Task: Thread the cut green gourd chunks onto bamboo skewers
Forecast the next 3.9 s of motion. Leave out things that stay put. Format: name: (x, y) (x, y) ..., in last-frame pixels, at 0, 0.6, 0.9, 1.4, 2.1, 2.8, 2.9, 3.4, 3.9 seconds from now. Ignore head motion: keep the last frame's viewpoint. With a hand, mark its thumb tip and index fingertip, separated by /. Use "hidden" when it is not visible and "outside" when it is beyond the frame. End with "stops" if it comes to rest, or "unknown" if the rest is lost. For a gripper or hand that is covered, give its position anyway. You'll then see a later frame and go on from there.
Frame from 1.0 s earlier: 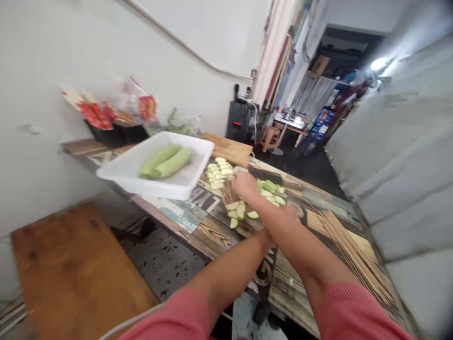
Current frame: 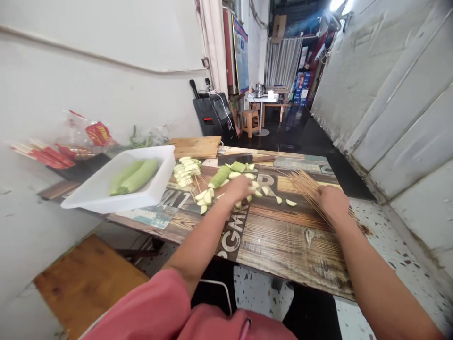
bamboo skewer: hidden (318, 209) (303, 202) (286, 210) (284, 212) (285, 213) (284, 214) (278, 217) (268, 219)
right hand: (318, 191)/(319, 196) (308, 194)/(303, 193) (291, 195)/(284, 193) (275, 201)/(271, 199) (273, 203)/(269, 201) (272, 202)/(268, 202) (272, 202)/(268, 202) (262, 197)/(261, 202) (259, 196)/(254, 201)

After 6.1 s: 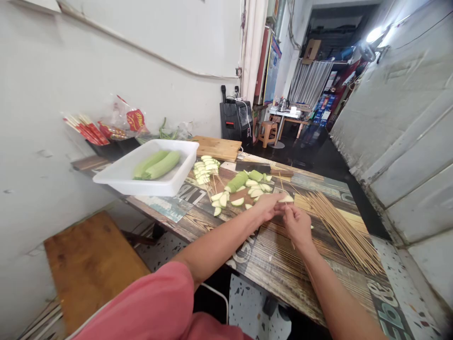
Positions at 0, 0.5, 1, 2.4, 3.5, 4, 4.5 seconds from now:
bamboo skewer: (288, 218) (304, 219) (298, 218) (278, 220) stops
half-moon gourd chunk: (286, 199) (305, 200) (297, 201) (274, 212) stops
left hand: (285, 196)/(285, 198) (271, 197)/(273, 195) (273, 200)/(271, 198) (257, 177)/(258, 176) stops
right hand: (285, 207)/(279, 211) (303, 203)/(297, 203) (296, 205)/(290, 206) (276, 218)/(268, 220) stops

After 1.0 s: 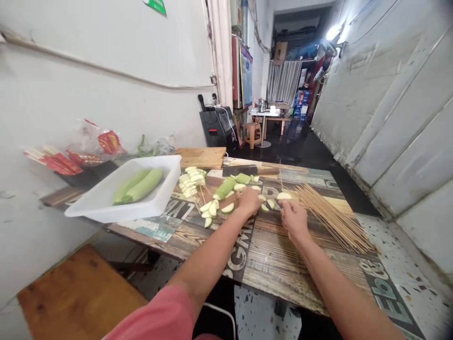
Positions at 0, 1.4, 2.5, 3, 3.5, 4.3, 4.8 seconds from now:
bamboo skewer: (287, 212) (268, 219) stops
half-moon gourd chunk: (284, 196) (263, 212) stops
left hand: (262, 200)/(261, 198) (243, 179)/(244, 178) (243, 177)/(243, 178) (243, 177)/(243, 177) (245, 178)/(244, 178) (244, 176)/(247, 178) (247, 179)/(247, 179)
right hand: (283, 201)/(278, 203) (265, 217)/(259, 221) stops

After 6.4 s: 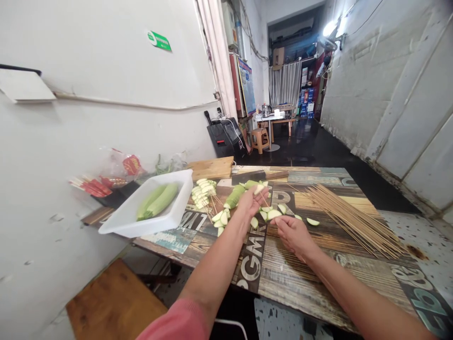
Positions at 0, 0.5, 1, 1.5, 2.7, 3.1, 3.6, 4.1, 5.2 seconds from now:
bamboo skewer: (279, 222) (282, 217) (286, 210) (313, 198) (300, 202) (277, 218) stops
half-moon gourd chunk: (274, 214) (278, 209) (284, 205) (312, 191) (298, 196) (274, 213) stops
half-moon gourd chunk: (259, 189) (270, 194) (278, 194) (310, 181) (295, 186) (265, 204) stops
left hand: (258, 186)/(259, 186) (267, 189)/(269, 190) (273, 189)/(277, 191) (286, 214)/(289, 203) (259, 198)/(258, 196) (252, 183)/(250, 186) (248, 185)/(248, 185) (249, 185)/(248, 185) (254, 184)/(250, 187)
right hand: (276, 218)/(272, 224) (281, 216)/(275, 221) (287, 210)/(281, 214) (312, 196)/(303, 196) (298, 202)/(292, 204) (277, 219)/(273, 225) (277, 220)/(274, 227) stops

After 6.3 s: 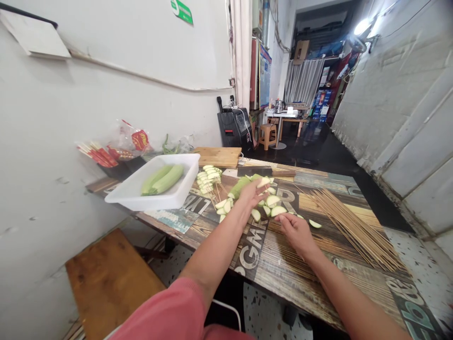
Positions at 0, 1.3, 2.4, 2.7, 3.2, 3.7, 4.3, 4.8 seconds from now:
bamboo skewer: (281, 216) (292, 206) (291, 209) (283, 215) stops
half-moon gourd chunk: (278, 211) (290, 201) (289, 204) (280, 211) stops
half-moon gourd chunk: (273, 200) (285, 190) (284, 193) (272, 200) stops
half-moon gourd chunk: (264, 181) (282, 183) (280, 186) (268, 193) stops
right hand: (280, 215)/(275, 221) (292, 208)/(285, 210) (291, 210)/(285, 213) (284, 216)/(278, 220) stops

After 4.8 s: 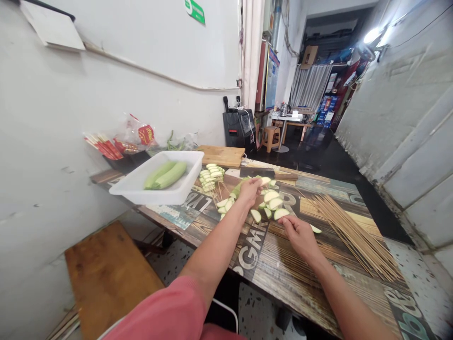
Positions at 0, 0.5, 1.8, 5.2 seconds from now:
left hand: (264, 180)/(261, 180) (262, 177)/(263, 180) (265, 184)/(265, 183) (263, 193)/(266, 194)
right hand: (284, 219)/(278, 224) (281, 219)/(276, 224) (279, 221)/(275, 226) (351, 228)/(353, 234)

